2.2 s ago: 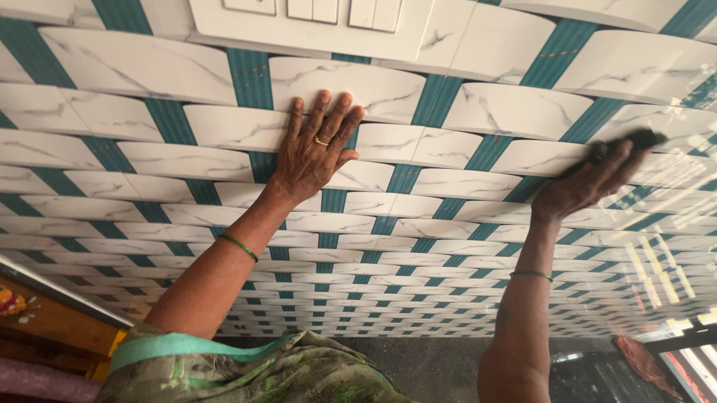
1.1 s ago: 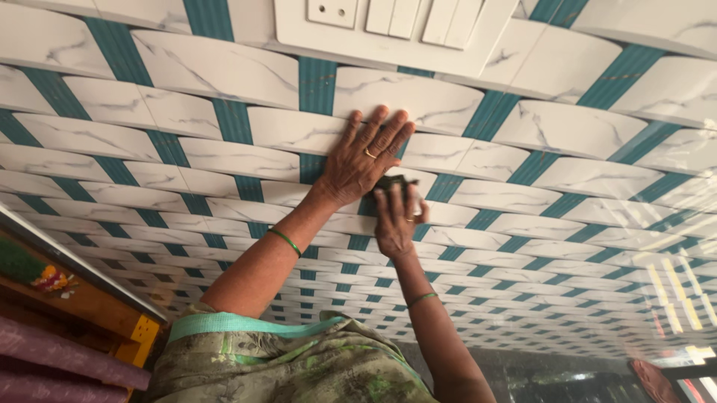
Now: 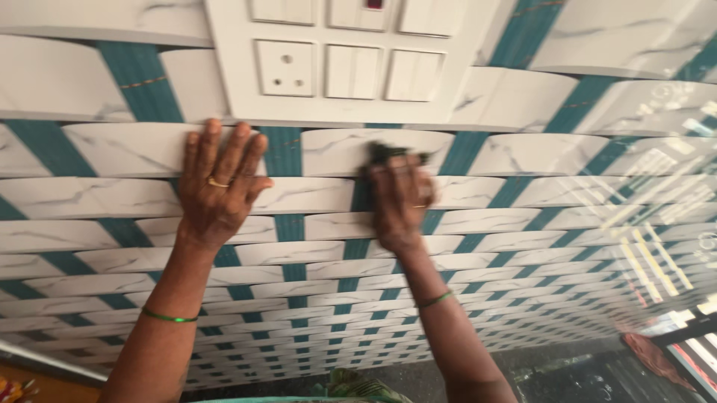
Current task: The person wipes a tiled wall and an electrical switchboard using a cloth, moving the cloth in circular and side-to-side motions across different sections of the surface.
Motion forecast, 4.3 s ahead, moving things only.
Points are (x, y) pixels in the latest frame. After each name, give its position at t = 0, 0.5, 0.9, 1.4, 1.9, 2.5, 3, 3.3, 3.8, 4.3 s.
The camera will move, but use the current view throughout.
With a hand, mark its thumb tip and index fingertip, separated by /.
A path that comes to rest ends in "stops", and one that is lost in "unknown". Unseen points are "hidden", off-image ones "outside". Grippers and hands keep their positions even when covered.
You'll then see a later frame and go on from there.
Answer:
dark green cloth: (392, 159) (584, 107) (648, 66) hidden hidden hidden hidden hidden (708, 55) (395, 186)
left hand: (270, 180)/(262, 136) (434, 150)/(443, 97) (462, 113)/(417, 25) (408, 104)/(376, 25) (378, 110)/(345, 41) (384, 103)/(346, 38) (371, 116)/(336, 47) (372, 118)/(332, 49) (360, 118)/(320, 53) (374, 119)/(315, 74)
right hand: (386, 190)/(378, 166) (558, 136)/(580, 110) (598, 93)/(646, 59) (480, 17)/outside outside (462, 25)/outside unknown

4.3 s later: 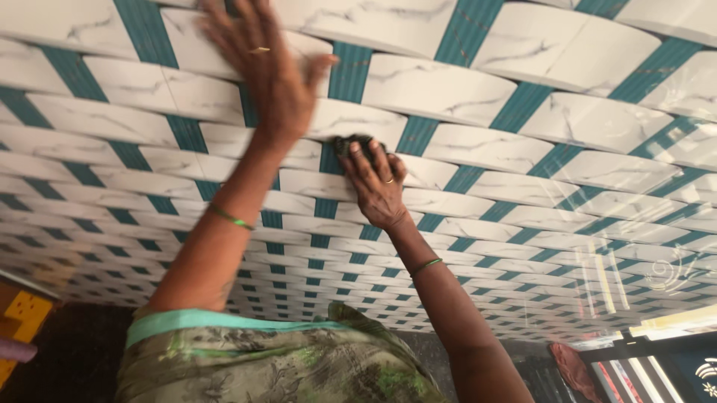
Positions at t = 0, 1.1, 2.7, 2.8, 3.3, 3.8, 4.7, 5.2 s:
dark green cloth: (358, 151) (531, 12) hidden hidden outside (693, 50) (480, 140) (485, 176)
left hand: (331, 69)/(263, 6) (381, 82)/(349, 13) (355, 75)/(322, 3) (355, 74)/(322, 2) (360, 76)/(321, 4) (359, 73)/(325, 3) (360, 71)/outside (369, 69)/(338, 8)
right hand: (363, 175)/(349, 154) (489, 50)/(531, 8) unknown

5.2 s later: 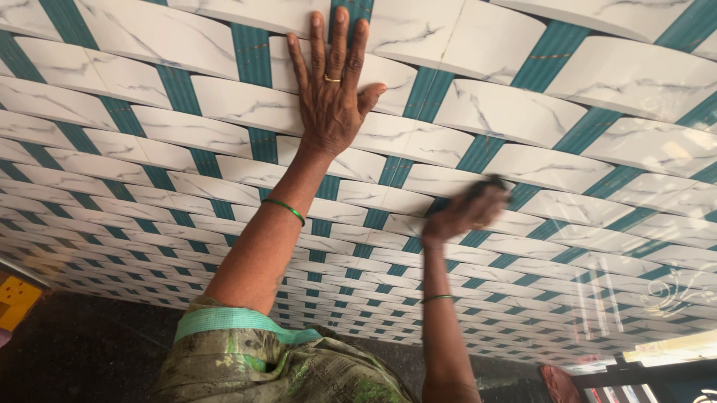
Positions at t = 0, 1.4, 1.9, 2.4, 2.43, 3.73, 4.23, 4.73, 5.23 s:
dark green cloth: (486, 190) outside outside outside outside outside outside outside outside
left hand: (386, 85)/(361, 27) (369, 89)/(346, 27) (365, 91)/(341, 32) (364, 93)/(343, 36) (364, 94)/(342, 37) outside outside outside outside
right hand: (462, 197)/(488, 187) outside outside outside outside outside outside outside outside

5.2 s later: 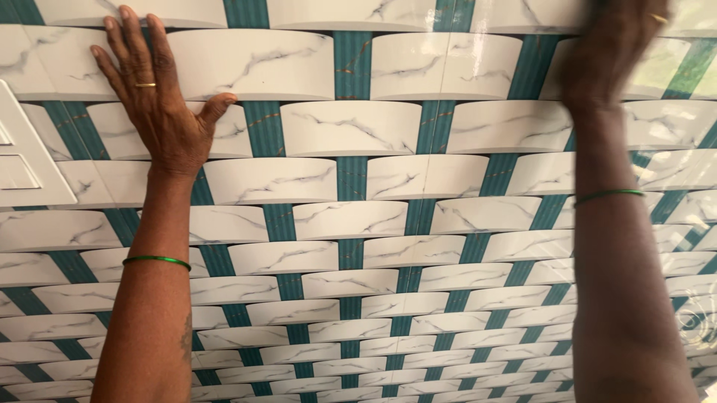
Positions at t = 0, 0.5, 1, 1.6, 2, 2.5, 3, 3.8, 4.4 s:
dark green cloth: (458, 10) (558, 27) (578, 55) (604, 92) (391, 114) (540, 113) (568, 181) (426, 166) (307, 154)
left hand: (237, 104)/(154, 20) (272, 80)/(187, 31) (311, 85)/(262, 36) (349, 125)/(323, 57) (353, 113)/(335, 52) (348, 107)/(333, 50) (348, 101)/(333, 51) (334, 157)/(301, 87) (311, 151)/(269, 116)
right hand: (617, 18)/outside (551, 47)/(572, 8) (415, 83)/(395, 43) (584, 115)/(612, 82) (405, 150)/(391, 118) (524, 140)/(532, 114) (554, 195)/(576, 173) (318, 151)/(344, 106) (377, 117)/(358, 83)

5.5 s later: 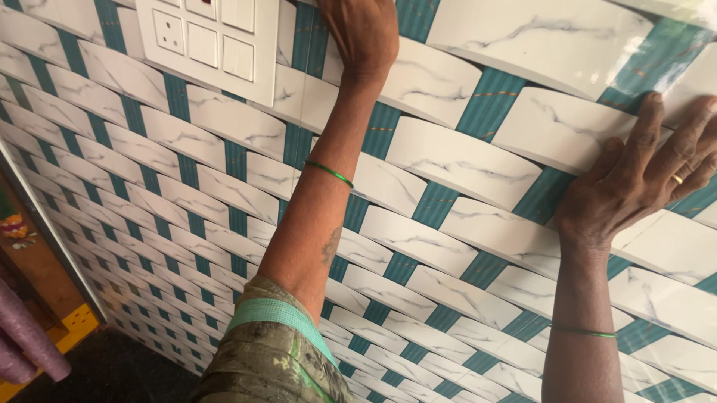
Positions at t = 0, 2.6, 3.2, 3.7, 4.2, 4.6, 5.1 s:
dark green cloth: hidden hidden (461, 143) (314, 130) (493, 241) (341, 188) (320, 197)
right hand: (623, 136)/(647, 99) (625, 147)/(650, 109) (640, 155)/(626, 159) (643, 160)/(649, 151) (623, 133)/(617, 127) (633, 160)/(605, 144) (616, 165)/(598, 154)

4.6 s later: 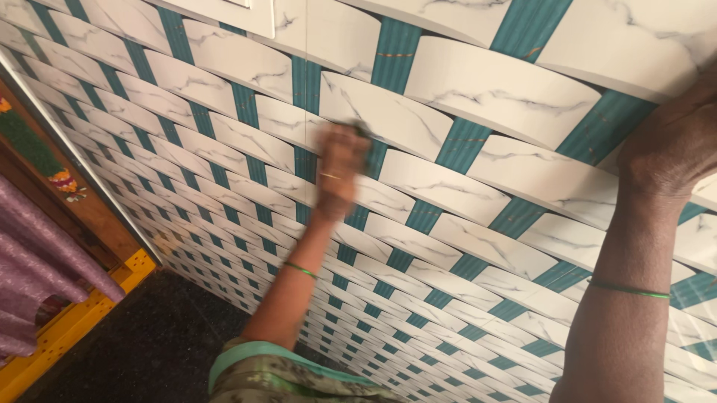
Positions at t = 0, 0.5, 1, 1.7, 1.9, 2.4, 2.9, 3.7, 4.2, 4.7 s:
dark green cloth: (355, 140) (333, 151) (427, 225) (327, 165) (413, 134) (551, 47) (516, 52) hidden hidden outside
left hand: (343, 162)/(363, 138) (338, 168)/(336, 148) (421, 236)/(433, 234) (334, 178)/(317, 156) (411, 156)/(415, 125) (537, 146)/(528, 39) (477, 87)/(425, 6) outside (625, 2)/outside (618, 14)/outside
right hand: (710, 80)/(673, 63) (685, 91)/(663, 78) (660, 92)/(633, 75) outside outside (527, 127)/(545, 91) (509, 96)/(506, 53) outside outside outside

